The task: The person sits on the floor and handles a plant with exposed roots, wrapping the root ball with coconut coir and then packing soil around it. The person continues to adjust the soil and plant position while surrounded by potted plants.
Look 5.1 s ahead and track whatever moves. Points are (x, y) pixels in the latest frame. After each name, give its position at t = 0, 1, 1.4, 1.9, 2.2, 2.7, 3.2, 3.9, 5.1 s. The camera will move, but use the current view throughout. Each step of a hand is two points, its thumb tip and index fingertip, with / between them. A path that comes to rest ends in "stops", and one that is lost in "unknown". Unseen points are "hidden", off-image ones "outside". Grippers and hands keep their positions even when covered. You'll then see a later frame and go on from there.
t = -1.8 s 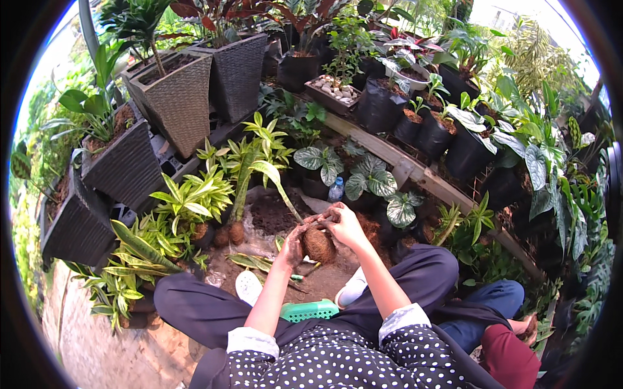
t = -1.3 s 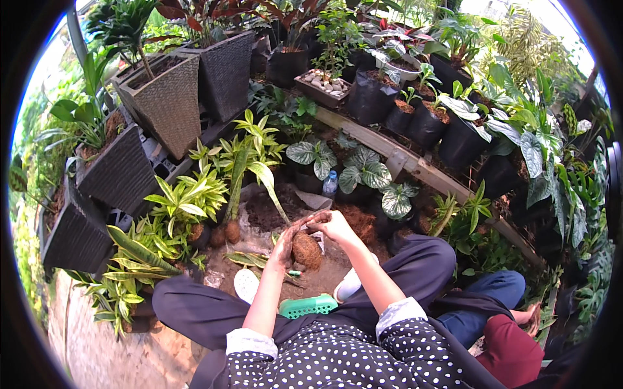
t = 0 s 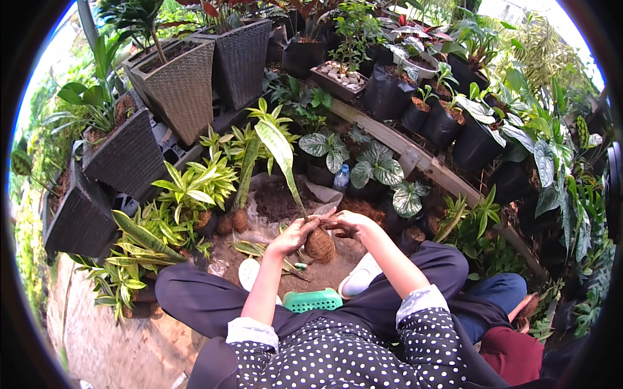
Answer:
snake plant with coir-wrapped root ball: (317, 241) (292, 210) (260, 226) (235, 233) (235, 224) (231, 223) (234, 231) stops
small green thread spool: (301, 265) (301, 265) (301, 265) (301, 265) (301, 265) (301, 265) (301, 265) (301, 265) (323, 193)
left hand: (318, 225)/(328, 223) (297, 191)/(306, 196) (270, 218)/(269, 221) (244, 237)/(244, 231) (247, 236)/(238, 227) (239, 240)/(223, 231) (247, 241)/(227, 234) (285, 244)/(283, 233) (300, 212)/(298, 209)
right hand: (324, 222)/(319, 220) (301, 177)/(297, 179) (265, 195)/(264, 197) (237, 216)/(242, 216) (239, 217)/(242, 217) (234, 204)/(240, 204) (297, 210)/(298, 210) (310, 271)/(308, 266) (329, 203)/(332, 198)

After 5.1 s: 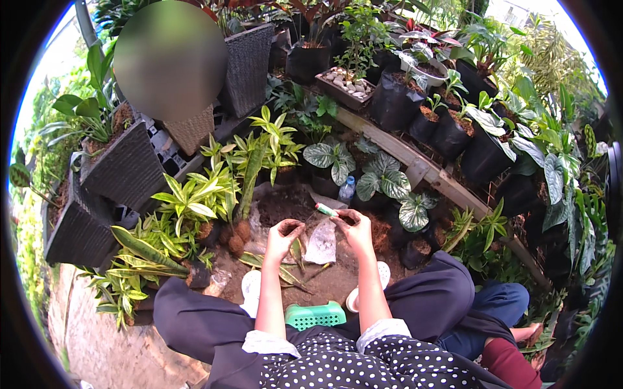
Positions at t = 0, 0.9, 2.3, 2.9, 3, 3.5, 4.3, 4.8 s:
small green thread spool: (326, 210) (333, 215) (299, 268) (308, 260) (313, 256) (323, 247) stops
left hand: (303, 228)/(301, 225) (309, 228)/(307, 226) (276, 252)/(281, 253) (300, 264)/(300, 264) (301, 266)/(300, 265) (287, 261)/(285, 261) (274, 257)/(272, 255) (281, 269)/(281, 260)
right hand: (333, 219)/(336, 213) (340, 222)/(342, 218) (307, 268)/(309, 270) (314, 258)/(314, 260) (318, 256)/(318, 257) (326, 252)/(332, 247) (312, 275)/(314, 269) (310, 279)/(317, 273)

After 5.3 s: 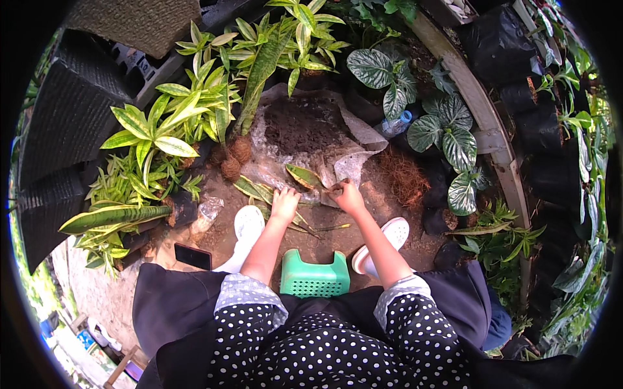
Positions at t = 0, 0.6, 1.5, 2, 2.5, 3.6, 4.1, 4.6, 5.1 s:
long yellow-edged snake plant cutting: (263, 192) (265, 196) (319, 220) (312, 168) (289, 103) (281, 121) (276, 109) (274, 116) (247, 97)
short snake plant leaf cutting: (305, 178) (305, 178) (302, 187) (300, 192) stops
left hand: (292, 203)/(297, 196) (298, 197)/(304, 193) (268, 151)/(268, 148) (316, 165)/(322, 158) (320, 126)/(312, 119) (295, 162)/(289, 151) (288, 157)/(282, 147) (290, 158)/(285, 148) (274, 142)/(270, 130)
right hand: (328, 195)/(332, 190) (328, 198)/(331, 192) (376, 198)/(375, 204) (359, 189)/(354, 179) (359, 174)/(349, 163) (324, 187)/(330, 182) (329, 194)/(331, 188) (321, 216)/(327, 209) (332, 167)/(335, 163)

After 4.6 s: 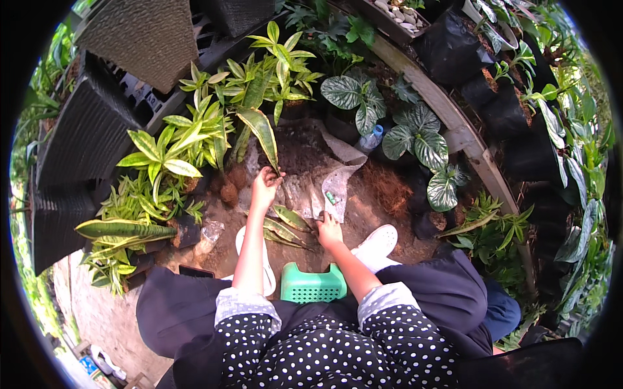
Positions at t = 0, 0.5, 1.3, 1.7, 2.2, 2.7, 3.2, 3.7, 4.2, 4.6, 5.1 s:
long yellow-edged snake plant cutting: (264, 139) (244, 121) (240, 143) (238, 141) stops
left hand: (281, 178)/(276, 169) (266, 164)/(262, 154) (266, 183)/(250, 176) (278, 157)/(266, 146) (260, 159)/(260, 155) (255, 158)/(258, 155) stops
right hand: (314, 231)/(320, 225) (319, 184)/(322, 180) (310, 170)/(301, 151) (312, 161)/(305, 151) (279, 153)/(277, 142) (275, 154)/(267, 144) (266, 157)/(263, 142) (278, 164)/(275, 150) (269, 154)/(268, 137) (284, 171)/(278, 155) (287, 164)/(277, 154)

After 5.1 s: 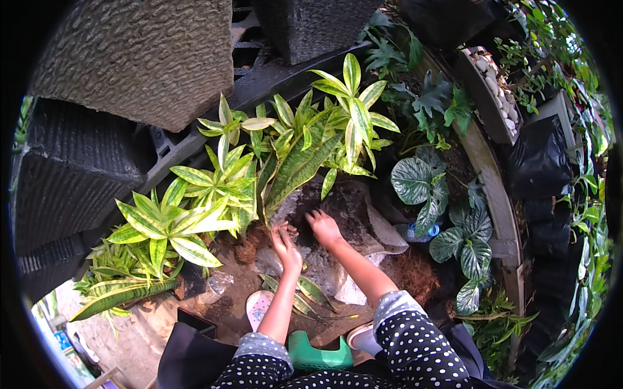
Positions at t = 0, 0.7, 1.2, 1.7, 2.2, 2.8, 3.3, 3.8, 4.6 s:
long yellow-edged snake plant cutting: (263, 193) (262, 195) (262, 198) (260, 222) hidden hidden hidden hidden hidden
handful of dark soil: hidden (326, 228) (342, 227) (356, 232) (379, 264) (387, 274) (384, 270) (378, 270) (372, 269)
left hand: (281, 228)/(286, 224) (286, 231)/(290, 228) (289, 238)/(286, 234) (275, 257)/(275, 247) (246, 340)/(251, 327) (257, 293)/(266, 284) (277, 281)/(286, 273) (269, 281)/(274, 272) (257, 275)/(269, 261)
right hand: (317, 227)/(307, 213) (325, 232)/(330, 215) (339, 222)/(340, 212) (360, 223)/(355, 212) (377, 267)/(377, 245) (392, 268)/(386, 254) (413, 250)/(381, 255) (377, 263)/(370, 250) (372, 265)/(365, 248)

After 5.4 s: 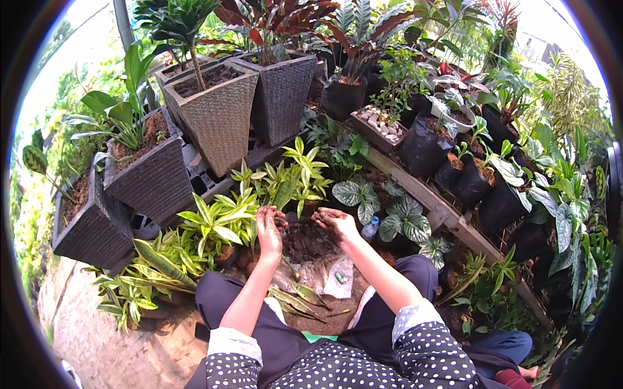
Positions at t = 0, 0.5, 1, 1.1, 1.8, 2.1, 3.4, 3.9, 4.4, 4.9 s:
long yellow-edged snake plant cutting: hidden hidden hidden hidden (262, 240) (261, 237) (259, 228) stops
handful of dark soil: (324, 220) (323, 220) (329, 225) (327, 224) (322, 239) hidden hidden hidden hidden hidden
right hand: (323, 214)/(320, 208) (318, 217)/(318, 210) (323, 210)/(327, 215) (325, 212)/(326, 211) (321, 230)/(318, 231) (333, 242)/(332, 241) (335, 249)/(333, 244) (318, 250)/(321, 247) (306, 235)/(306, 229) (301, 236)/(298, 231)

